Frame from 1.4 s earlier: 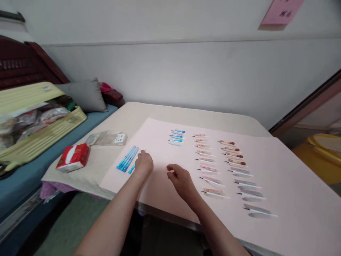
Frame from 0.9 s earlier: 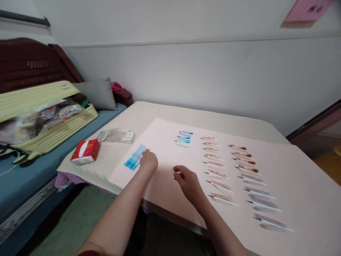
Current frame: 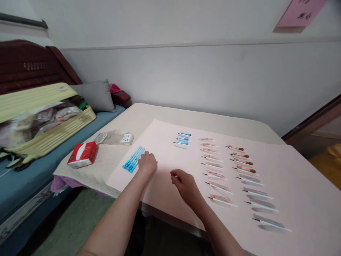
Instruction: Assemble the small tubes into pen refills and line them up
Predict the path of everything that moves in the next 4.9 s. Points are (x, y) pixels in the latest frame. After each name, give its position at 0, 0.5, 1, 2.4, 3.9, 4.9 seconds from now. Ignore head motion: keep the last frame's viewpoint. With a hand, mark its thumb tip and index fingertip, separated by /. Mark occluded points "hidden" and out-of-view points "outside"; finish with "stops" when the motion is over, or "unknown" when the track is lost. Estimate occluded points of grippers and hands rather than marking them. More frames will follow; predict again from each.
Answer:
blue patterned pen barrel: (183, 143) (183, 143) (183, 143) (180, 170) (175, 163) (165, 160)
pale blue pen front tube: (181, 147) (181, 147) (181, 147) (182, 171) stops
thin pen refill: (181, 144) (181, 144) (181, 144) hidden hidden (183, 169)
left hand: (156, 161)/(152, 158) (163, 163)/(160, 161) (163, 161)/(160, 160) (171, 175)/(170, 173) (177, 160)/(176, 162) (167, 158)/(166, 158)
right hand: (174, 176)/(170, 175) (172, 176)/(168, 173) (180, 159)/(179, 154) (183, 174)/(185, 175) (188, 167)/(185, 171) (193, 177)/(191, 175)

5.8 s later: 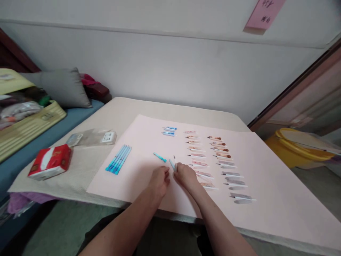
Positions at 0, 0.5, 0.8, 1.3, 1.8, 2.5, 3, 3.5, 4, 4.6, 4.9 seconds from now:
pale blue pen front tube: (172, 164) (173, 164) (174, 164) (174, 163) (169, 163) (151, 152) (149, 151) (149, 149) (161, 155) (143, 149) (128, 145)
thin pen refill: (176, 162) (176, 162) (175, 163) (176, 162) (176, 162) (172, 161) (160, 160) (160, 158) (166, 160) (148, 151) (133, 145)
right hand: (178, 172)/(178, 170) (180, 170)/(180, 168) (179, 169)/(179, 167) (181, 168)/(181, 167) (172, 169)/(172, 169) (180, 168)/(178, 168) (171, 168)/(168, 168) (171, 165)/(168, 169) (171, 162)/(170, 164) (166, 155)/(167, 160) (160, 161)/(158, 163)

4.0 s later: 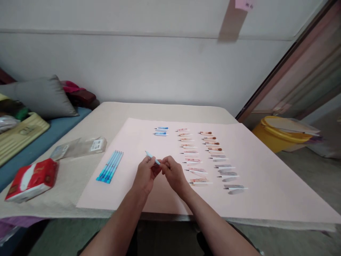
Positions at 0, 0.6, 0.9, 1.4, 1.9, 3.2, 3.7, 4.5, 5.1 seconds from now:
pale blue pen front tube: (151, 157) (134, 153) (117, 151) (114, 151) stops
thin pen refill: (157, 162) (139, 155) (123, 151) (119, 151) stops
left hand: (155, 157)/(156, 159) (135, 153)/(134, 152) (119, 151)/(117, 150) (116, 151)/(114, 150) stops
right hand: (162, 163)/(162, 166) (157, 157)/(158, 162) (152, 164)/(151, 165) (147, 161)/(146, 161) (142, 154)/(143, 154) (146, 149)/(144, 151) (146, 153)/(145, 156) (149, 150)/(150, 152) (154, 160)/(152, 159)

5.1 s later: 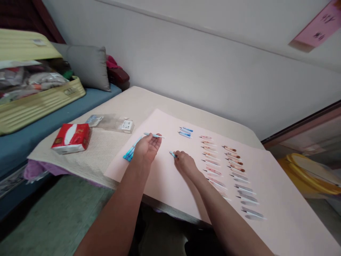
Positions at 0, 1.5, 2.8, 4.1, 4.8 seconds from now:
blue patterned pen barrel: (174, 155) (173, 154) (188, 164) stops
pale blue pen front tube: (152, 135) (152, 135) (174, 142) (182, 146) (179, 147)
thin pen refill: (157, 137) (158, 137) (178, 149) hidden hidden
left hand: (152, 135)/(152, 134) (152, 134)/(152, 133) (178, 142)/(174, 144) (186, 147)/(184, 149) (186, 149)/(183, 151)
right hand: (178, 157)/(175, 155) (176, 157)/(170, 150) (189, 169)/(184, 168) (191, 166)/(187, 167) (187, 165)/(185, 167)

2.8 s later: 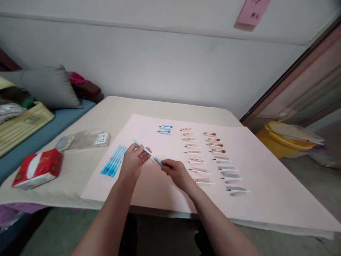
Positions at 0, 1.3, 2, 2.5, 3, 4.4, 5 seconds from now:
blue patterned pen barrel: (159, 163) (160, 160) (159, 161) (158, 163) (160, 170) (163, 158) (162, 160)
pale blue pen front tube: (141, 146) (150, 147) (149, 149) (148, 149) (149, 150) (155, 149) (154, 153)
left hand: (145, 145)/(142, 147) (153, 148)/(153, 150) (154, 150)/(153, 152) (154, 149)/(153, 152) (153, 150)/(154, 153) (161, 153)/(160, 153) (160, 151)/(157, 159)
right hand: (163, 167)/(159, 167) (165, 164)/(162, 166) (160, 165)/(161, 167) (158, 165)/(159, 167) (160, 162)/(156, 169) (164, 159)/(163, 162) (163, 161)/(160, 165)

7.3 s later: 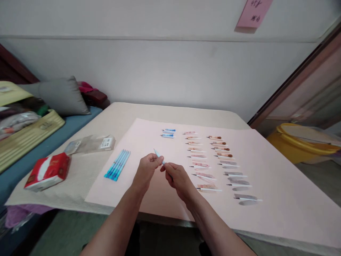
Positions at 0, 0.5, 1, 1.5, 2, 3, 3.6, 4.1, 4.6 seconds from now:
blue patterned pen barrel: (164, 164) (168, 173) (167, 174) (162, 165) (163, 163) (160, 164) (159, 176) (126, 171) (125, 175)
pale blue pen front tube: (158, 155) (158, 156) (154, 157) (152, 155) (154, 152) (147, 150) (154, 154) (135, 157) (132, 161)
left hand: (162, 157)/(161, 163) (162, 157)/(162, 162) (157, 154)/(158, 158) (154, 152)/(155, 158) (160, 155)/(160, 161) (153, 153)/(154, 155) (160, 161)/(155, 165) (132, 163)/(134, 163) (146, 168)/(147, 165)
right hand: (165, 163)/(163, 171) (166, 161)/(163, 170) (169, 160)/(161, 170) (163, 168)/(162, 169) (165, 163)/(165, 171) (165, 168)/(162, 163) (159, 174)/(161, 173) (162, 171)/(163, 171) (163, 171)/(163, 172)

